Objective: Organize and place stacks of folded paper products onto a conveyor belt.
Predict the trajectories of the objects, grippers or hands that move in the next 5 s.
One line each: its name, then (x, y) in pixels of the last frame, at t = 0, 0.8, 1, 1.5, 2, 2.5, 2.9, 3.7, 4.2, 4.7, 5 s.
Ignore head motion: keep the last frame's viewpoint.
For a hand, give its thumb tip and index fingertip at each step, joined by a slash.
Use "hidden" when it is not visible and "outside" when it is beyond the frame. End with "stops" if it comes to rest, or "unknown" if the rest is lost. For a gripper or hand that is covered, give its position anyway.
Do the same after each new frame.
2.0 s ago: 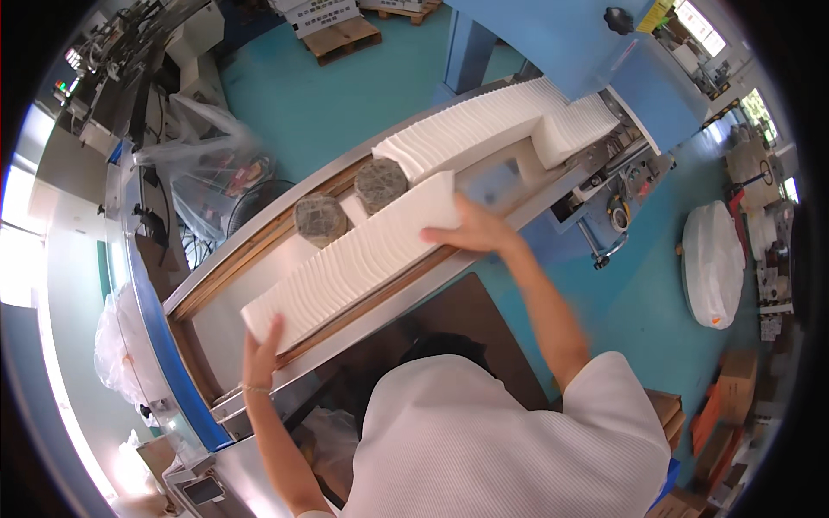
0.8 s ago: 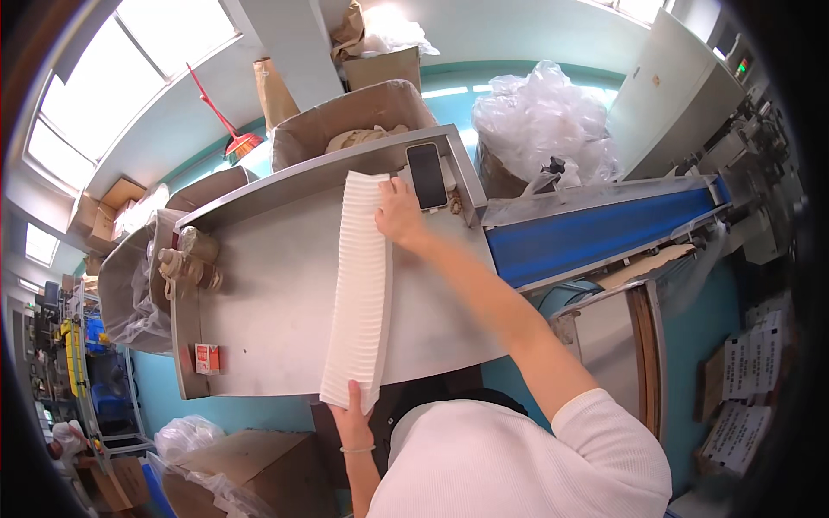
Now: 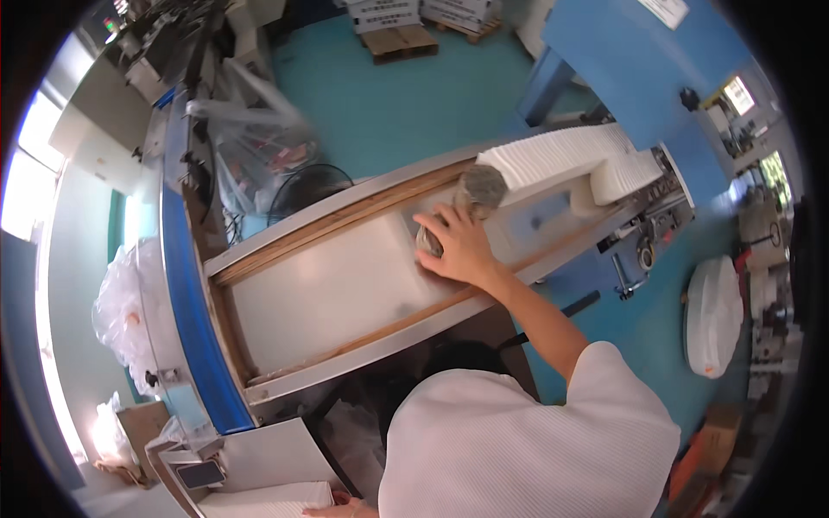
long stack of folded white napkins: (269, 501) (269, 494) (270, 511) (268, 495) (278, 493) (312, 509) (315, 491) (303, 507) stops
cylindrical taped weight: (433, 238) (597, 195) (597, 195) hidden hidden hidden hidden hidden hidden hidden hidden
small bundle of white napkins: hidden hidden hidden hidden hidden hidden (200, 481) (110, 398) stops
left hand: (323, 492)/(311, 505) (312, 490)/(313, 487) (310, 517)/(312, 502) (252, 515)/outside (224, 500)/(228, 515) outside outside outside outside outside outside
right hand: (426, 253)/(427, 218) (387, 328)/(385, 322) (336, 490)/(315, 469) (315, 491)/(330, 463) (303, 481)/(317, 467) (254, 457)/(257, 442) (240, 435)/(250, 432) (252, 445)/(260, 444) (251, 450)/(262, 447) (255, 454)/(259, 443) (258, 440)/(264, 438)

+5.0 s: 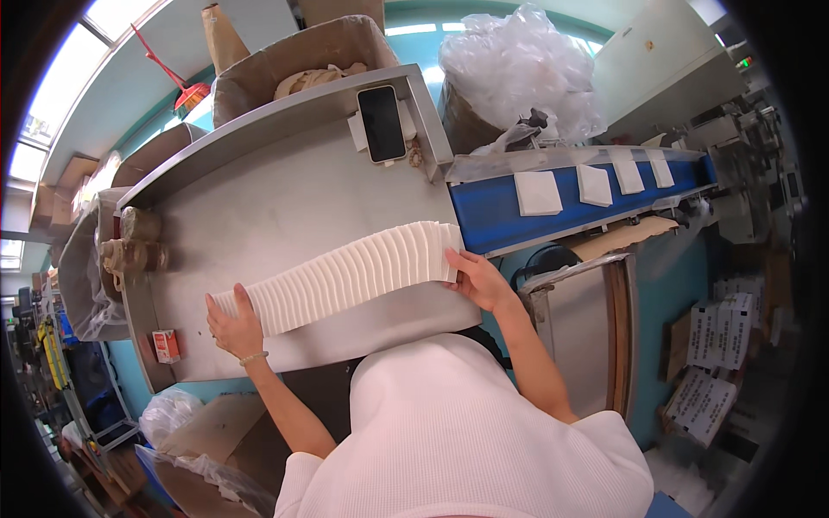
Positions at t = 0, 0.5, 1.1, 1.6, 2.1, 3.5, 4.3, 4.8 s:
long stack of folded white napkins: (337, 277) (335, 277) (336, 277) (339, 276) (344, 274) (352, 273) (363, 268) (364, 265)
left hand: (237, 288)/(205, 296) (241, 285)/(209, 290) (248, 280)/(215, 285) (251, 277)/(217, 280) (256, 274)/(222, 278) (278, 268)/(235, 268) (277, 271)/(245, 261) (263, 273)/(259, 266)
right hand: (448, 254)/(438, 253) (436, 242)/(425, 245) (445, 256)/(434, 257) (442, 253)/(433, 254) (436, 237)/(437, 237) (444, 259)/(436, 259) (456, 235)/(450, 233) (481, 227)/(468, 224)

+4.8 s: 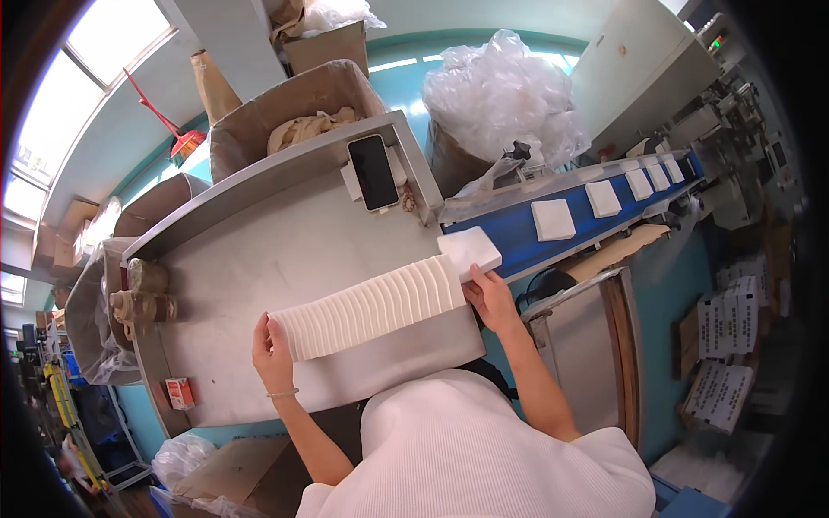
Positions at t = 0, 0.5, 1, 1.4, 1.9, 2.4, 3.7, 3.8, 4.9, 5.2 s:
small bundle of white napkins: (469, 251) (654, 178) (654, 178) (654, 178) (654, 178) (654, 178) hidden hidden hidden hidden
small bundle of white napkins: hidden hidden hidden hidden (468, 255) (513, 233) hidden hidden hidden hidden
left hand: (272, 323)/(266, 316) (282, 318)/(279, 313) (306, 314)/(263, 306) (309, 315)/(267, 304) (310, 312)/(272, 302) (313, 312)/(274, 301) (331, 310)/(289, 297) (334, 310)/(292, 297) (339, 313)/(290, 298) (354, 315)/(303, 295)
right hand: (475, 263)/(464, 261) (455, 290)/(441, 294) (432, 283)/(433, 279) (468, 264)/(458, 266) (468, 270)/(458, 269) (454, 286)/(445, 285) (451, 273)/(443, 274) (442, 278)/(437, 277) (432, 298)/(423, 297) (439, 282)/(435, 281)

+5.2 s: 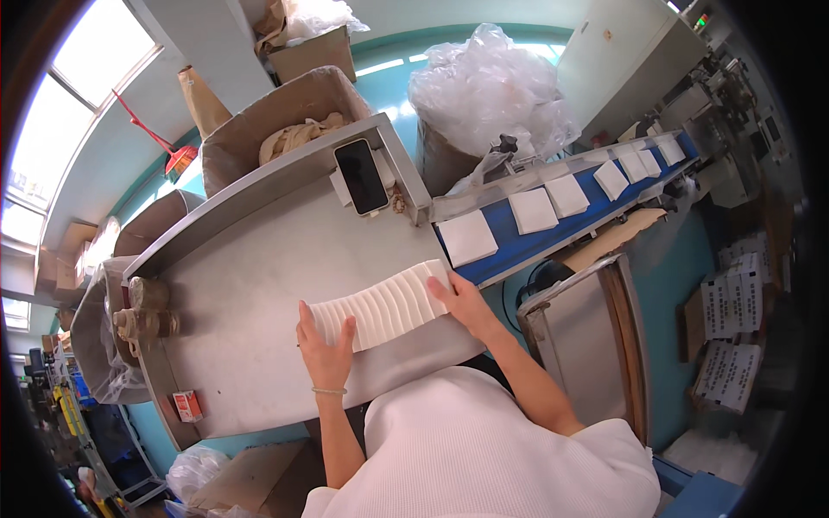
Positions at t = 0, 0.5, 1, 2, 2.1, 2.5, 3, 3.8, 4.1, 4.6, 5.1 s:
small bundle of white napkins: hidden (460, 249) (575, 191) (575, 191) (575, 191) (575, 191) (575, 191) hidden hidden hidden hidden
left hand: (350, 319)/(299, 303) (343, 319)/(294, 304) (351, 319)/(294, 306) (362, 317)/(305, 302) (362, 317)/(305, 302) (377, 318)/(319, 297) (389, 318)/(327, 293) (403, 317)/(350, 283) (402, 310)/(353, 280) stops
right hand: (432, 281)/(429, 280) (446, 274)/(438, 273) (431, 299)/(423, 295) (433, 286)/(422, 292) (432, 298)/(423, 303) (431, 284)/(426, 282) (441, 280)/(432, 281) (424, 298)/(416, 301) (423, 280)/(418, 282) (432, 289)/(424, 288) (421, 298)/(410, 303)

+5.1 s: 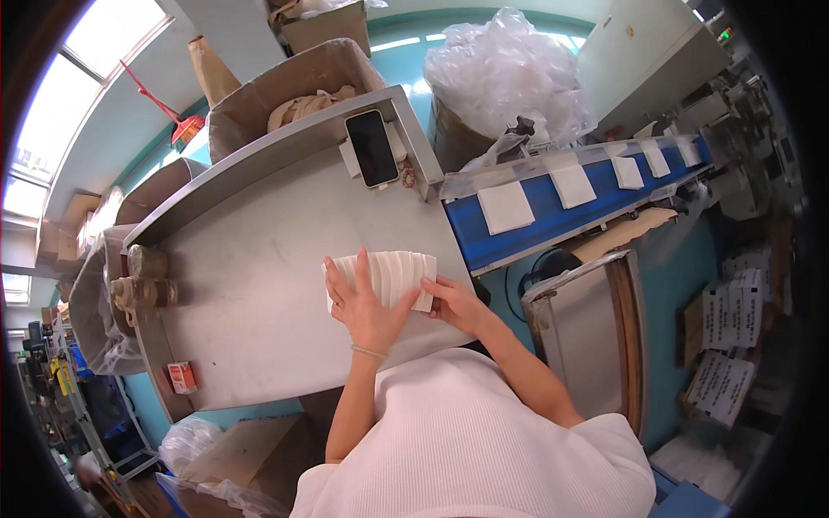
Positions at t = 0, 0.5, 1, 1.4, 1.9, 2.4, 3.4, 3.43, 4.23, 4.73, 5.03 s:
long stack of folded white napkins: (381, 280) (393, 276) (392, 276) (378, 278) (389, 280) (395, 275) (398, 274) (399, 273) (390, 278) (404, 281) (416, 278)
left hand: (411, 291)/(363, 252) (416, 291)/(381, 253) (412, 290)/(382, 255) (412, 291)/(378, 255) (415, 294)/(381, 254) (421, 293)/(377, 253) (419, 290)/(366, 258) (423, 294)/(366, 260) (415, 293)/(372, 261) (420, 292)/(383, 261) (418, 291)/(390, 261)
right hand: (427, 276)/(415, 280) (422, 264)/(419, 264) (436, 255)/(430, 256) (442, 263)/(434, 264) (422, 281)/(413, 283) (421, 267)/(414, 270) (420, 260)/(413, 267) (421, 260)/(410, 268) (426, 278)/(421, 278) (424, 279)/(417, 284) (448, 249)/(434, 258)

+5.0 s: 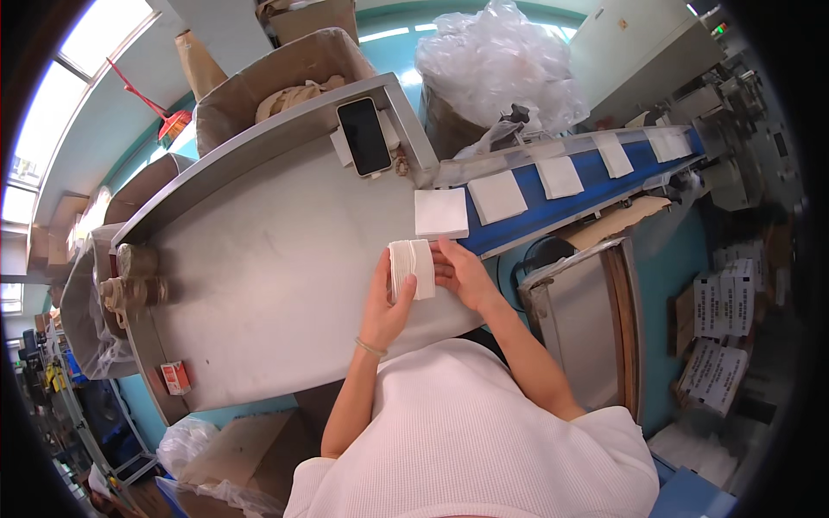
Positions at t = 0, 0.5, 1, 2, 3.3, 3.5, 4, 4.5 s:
long stack of folded white napkins: (412, 268) (371, 269) (314, 282) (472, 205) hidden hidden hidden hidden
long stack of folded white napkins: hidden hidden hidden (624, 471) (619, 453) (620, 454) (626, 411) (575, 339)
small bundle of white napkins: hidden (408, 278) (378, 234) (513, 192) hidden hidden hidden hidden
left hand: (414, 281)/(384, 251) (377, 279)/(365, 267) (325, 306)/(313, 281) (462, 232)/(459, 196) (600, 422)/(615, 396) (605, 421)/(624, 395) (629, 361)/(627, 340) (487, 265)/(485, 228)
right hand: (443, 238)/(429, 248) (406, 280)/(403, 284) (383, 247)/(376, 249) (490, 372)/(480, 370) (620, 487)/(620, 485) (615, 489)/(620, 487) (628, 438)/(631, 427) (590, 384)/(619, 361)

